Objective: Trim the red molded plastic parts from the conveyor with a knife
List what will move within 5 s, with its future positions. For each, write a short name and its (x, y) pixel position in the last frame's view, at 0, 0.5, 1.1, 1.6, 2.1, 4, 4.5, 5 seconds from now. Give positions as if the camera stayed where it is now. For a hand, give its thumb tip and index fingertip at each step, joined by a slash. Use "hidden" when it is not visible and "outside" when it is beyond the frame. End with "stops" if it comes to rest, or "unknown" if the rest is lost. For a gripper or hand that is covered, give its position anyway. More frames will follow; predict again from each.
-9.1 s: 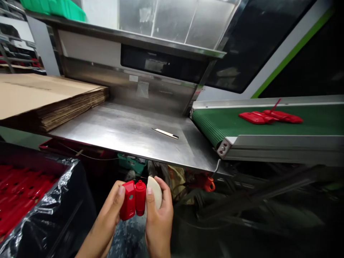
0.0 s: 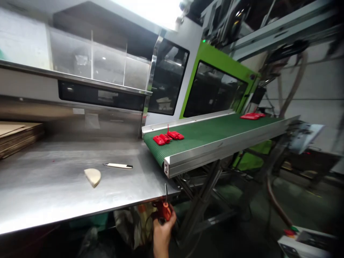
red molded plastic part: (161, 139) (160, 140) (85, 249) outside outside hidden hidden outside
red molded plastic part: (176, 135) (173, 135) (124, 213) outside (132, 244) hidden (127, 183) (127, 183)
red plastic sprue: (168, 133) (166, 133) (109, 233) outside outside hidden hidden hidden
right hand: (162, 215)/(172, 210) (173, 118)/(176, 117) (106, 234)/(100, 244) outside/(97, 255) (116, 233)/(116, 217) unknown

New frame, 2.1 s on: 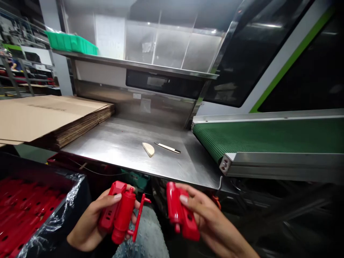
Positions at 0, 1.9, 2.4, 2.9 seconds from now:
red molded plastic part: (118, 211) hidden hidden (127, 221)
red molded plastic part: (182, 211) hidden (176, 165) (176, 165)

